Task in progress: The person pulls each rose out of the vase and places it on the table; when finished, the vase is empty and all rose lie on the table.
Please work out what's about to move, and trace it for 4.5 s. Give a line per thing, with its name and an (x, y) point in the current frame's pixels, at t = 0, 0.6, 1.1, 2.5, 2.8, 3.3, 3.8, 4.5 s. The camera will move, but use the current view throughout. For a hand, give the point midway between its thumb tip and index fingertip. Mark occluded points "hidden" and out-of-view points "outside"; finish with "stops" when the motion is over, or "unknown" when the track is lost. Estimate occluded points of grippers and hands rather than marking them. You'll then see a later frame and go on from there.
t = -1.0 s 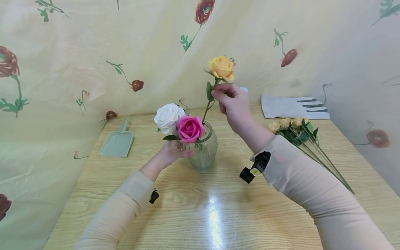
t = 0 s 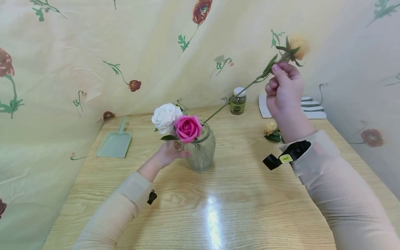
yellow rose: (296, 49) (305, 63) (283, 83) (260, 125) (261, 126) (259, 127) (257, 128) (256, 129)
right hand: (282, 65) (297, 79) (288, 98) (274, 135) (274, 135) (274, 136) (274, 133) (260, 123)

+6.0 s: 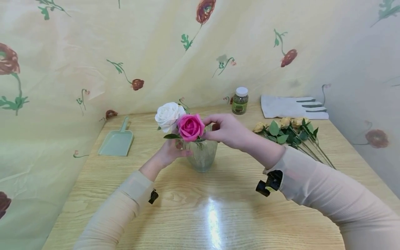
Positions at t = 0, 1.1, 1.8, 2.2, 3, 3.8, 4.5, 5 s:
pink rose: (191, 128) (190, 124) (197, 108) (216, 89) (255, 72) (301, 65) (329, 73) (314, 83)
right hand: (206, 133) (204, 132) (211, 120) (219, 105) (246, 91) (286, 80) (313, 83) (304, 96)

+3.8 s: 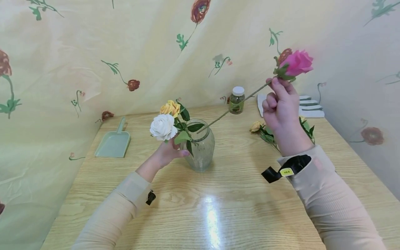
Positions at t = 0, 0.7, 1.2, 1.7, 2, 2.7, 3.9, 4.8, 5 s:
pink rose: (296, 64) (325, 71) (310, 82) (295, 89) (278, 95) (256, 110) (244, 127) stops
left hand: (192, 138) (194, 140) (194, 139) (194, 140) (195, 141) (197, 143) stops
right hand: (282, 79) (308, 82) (300, 95) (289, 102) (279, 108) (271, 119) (260, 134) stops

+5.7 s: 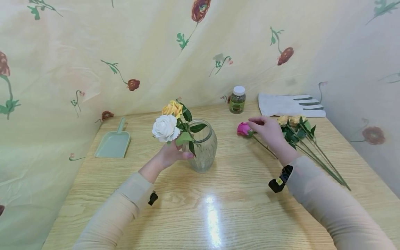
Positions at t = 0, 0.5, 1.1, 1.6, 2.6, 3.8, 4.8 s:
yellow rose: (173, 109) (173, 109) (173, 109) (173, 109) (173, 109) (187, 100) (210, 86)
right hand: (255, 121) (241, 116) (222, 115) (206, 117) (188, 123) (199, 114) (213, 101)

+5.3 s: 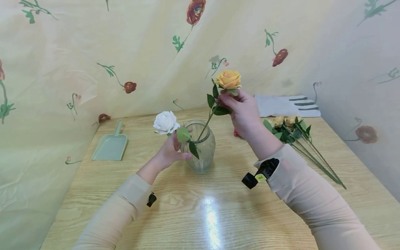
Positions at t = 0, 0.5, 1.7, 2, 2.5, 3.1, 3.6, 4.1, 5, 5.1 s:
yellow rose: (228, 81) (244, 75) (295, 73) (297, 76) (292, 86) (269, 99) (257, 106) (248, 112) (236, 127) (234, 129)
right hand: (228, 94) (242, 90) (287, 82) (290, 84) (288, 94) (272, 109) (264, 115) (259, 120) (249, 133) (248, 134)

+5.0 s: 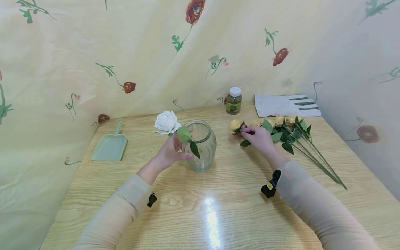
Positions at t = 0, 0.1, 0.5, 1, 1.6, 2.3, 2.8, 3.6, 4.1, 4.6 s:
yellow rose: (236, 126) (234, 128) (233, 132) (233, 133) (232, 134) (230, 135) (230, 135) hidden hidden hidden
right hand: (249, 133) (248, 134) (246, 137) (247, 138) (247, 135) (244, 120) (228, 110) (194, 126) (190, 130) (187, 134)

